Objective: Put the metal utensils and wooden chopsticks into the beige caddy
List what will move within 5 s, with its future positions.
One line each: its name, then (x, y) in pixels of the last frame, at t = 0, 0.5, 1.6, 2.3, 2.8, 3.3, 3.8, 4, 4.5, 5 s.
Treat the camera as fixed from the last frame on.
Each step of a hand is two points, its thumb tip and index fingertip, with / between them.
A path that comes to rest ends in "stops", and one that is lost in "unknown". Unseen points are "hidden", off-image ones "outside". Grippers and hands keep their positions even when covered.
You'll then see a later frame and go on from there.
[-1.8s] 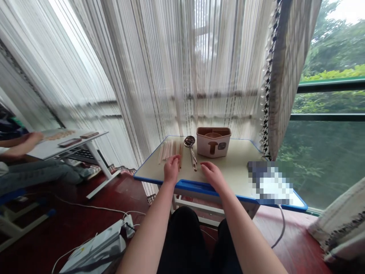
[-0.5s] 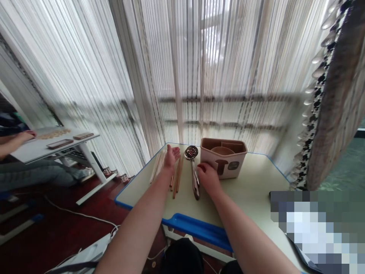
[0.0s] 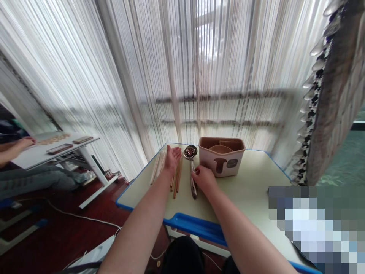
steel slotted ladle: (192, 168) (192, 168) (196, 170) (196, 168) (196, 169) (193, 165) (193, 161) (194, 161) (194, 158) (190, 156)
left hand: (168, 145)/(180, 147) (175, 146)/(189, 152) (179, 150)/(189, 156) (180, 150)/(188, 156) (180, 151)/(186, 156) (179, 150)/(184, 154) (181, 151)/(183, 151) (182, 151)/(186, 151) (186, 150)/(188, 150) (187, 150)/(186, 147)
right hand: (194, 172)/(194, 171) (199, 171)/(195, 168) (195, 178)/(195, 169) (196, 174)/(194, 172) (196, 176)/(193, 174) (198, 171)/(197, 173) (196, 165)/(195, 166) stops

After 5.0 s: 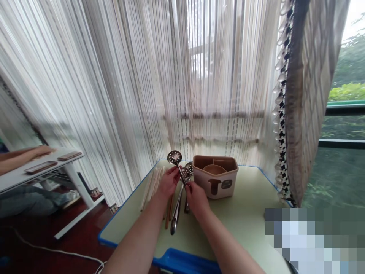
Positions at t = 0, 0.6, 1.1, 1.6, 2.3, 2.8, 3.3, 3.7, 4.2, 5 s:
steel slotted ladle: (182, 176) (179, 175) (178, 173) (182, 178) (185, 165) (203, 154) (220, 132) (223, 137) (230, 146) (234, 150)
left hand: (179, 170)/(178, 166) (174, 167)/(173, 163) (175, 166)/(175, 162) (180, 167)/(180, 162) (184, 152)/(183, 147) (205, 146)/(204, 143) (221, 120)/(217, 117) (222, 129)/(219, 125) (231, 137)/(229, 134) (237, 151)/(237, 150)
right hand: (188, 186)/(184, 186) (183, 189)/(182, 188) (183, 188)/(180, 187) (186, 187)/(181, 186) (185, 182)/(182, 179) (201, 177)/(199, 171) (221, 150)/(218, 146) (225, 153)/(222, 152) (234, 158)/(230, 154) (263, 135)/(260, 133)

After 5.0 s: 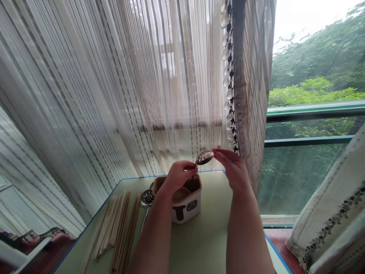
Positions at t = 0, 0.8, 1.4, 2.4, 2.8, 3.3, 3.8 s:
steel slotted ladle: (194, 171) (196, 173) (200, 174) (201, 172) (204, 179) (204, 181) (202, 184)
left hand: (198, 170)/(198, 167) (198, 175)/(199, 172) (199, 175)/(200, 173) (200, 174)/(202, 173) (203, 182)/(206, 182) (202, 183)/(206, 182) (192, 176)/(193, 174)
right hand: (219, 154)/(216, 150) (212, 160)/(211, 158) (215, 161)/(213, 158) (214, 160)/(213, 156) (221, 166)/(219, 161) (223, 169)/(220, 164) (224, 163)/(221, 158)

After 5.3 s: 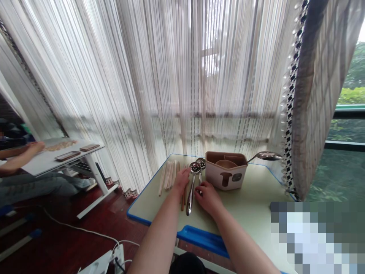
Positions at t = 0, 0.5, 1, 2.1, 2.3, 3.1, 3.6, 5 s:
steel slotted ladle: (192, 186) (192, 186) (192, 186) (194, 187) (194, 187) (193, 182) (191, 174) (191, 171)
right hand: (196, 192)/(194, 191) (195, 191)/(193, 189) (196, 192)/(194, 190) (195, 197)/(195, 192) (195, 197)/(195, 190) (194, 197)/(194, 184) stops

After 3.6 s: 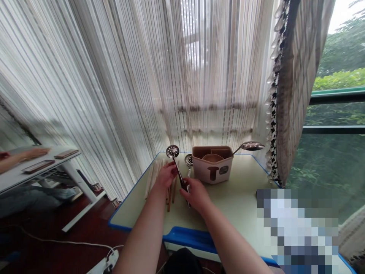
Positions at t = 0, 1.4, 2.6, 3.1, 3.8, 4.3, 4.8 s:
steel slotted ladle: (179, 172) (178, 169) (188, 152) (200, 147) (223, 136) (234, 135) (235, 142)
left hand: (176, 166)/(175, 163) (173, 162)/(174, 159) (188, 139)/(188, 135) (202, 131)/(201, 127) (232, 120)/(231, 115) (248, 119)/(246, 115) (246, 132)/(243, 130)
right hand: (183, 189)/(182, 180) (185, 186)/(183, 180) (190, 176)/(187, 170) (203, 167)/(201, 162) (217, 158)/(215, 151) (229, 150)/(228, 143) (233, 154)/(232, 148)

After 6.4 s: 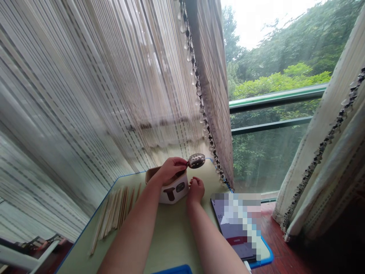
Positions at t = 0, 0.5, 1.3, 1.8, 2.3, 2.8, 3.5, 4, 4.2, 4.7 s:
steel slotted ladle: (141, 210) (141, 210) (141, 210) (141, 210) (145, 205) (141, 205) (138, 206) (132, 207) (128, 206) (136, 184)
left hand: (187, 167)/(189, 164) (186, 171)/(187, 166) (132, 191)/(133, 186) (129, 197)/(129, 192) (135, 200)/(134, 195) (139, 200)/(137, 200) (138, 197)/(138, 196) (131, 197)/(132, 195) (127, 196)/(129, 192) (132, 172)/(136, 167)
right hand: (194, 181)/(193, 178) (194, 180)/(192, 177) (154, 209)/(151, 209) (145, 227)/(143, 226) (154, 217)/(155, 215) (150, 212)/(151, 214) (147, 215)/(145, 218) (143, 219)/(141, 216) (143, 217)/(141, 214) (149, 207)/(149, 197)

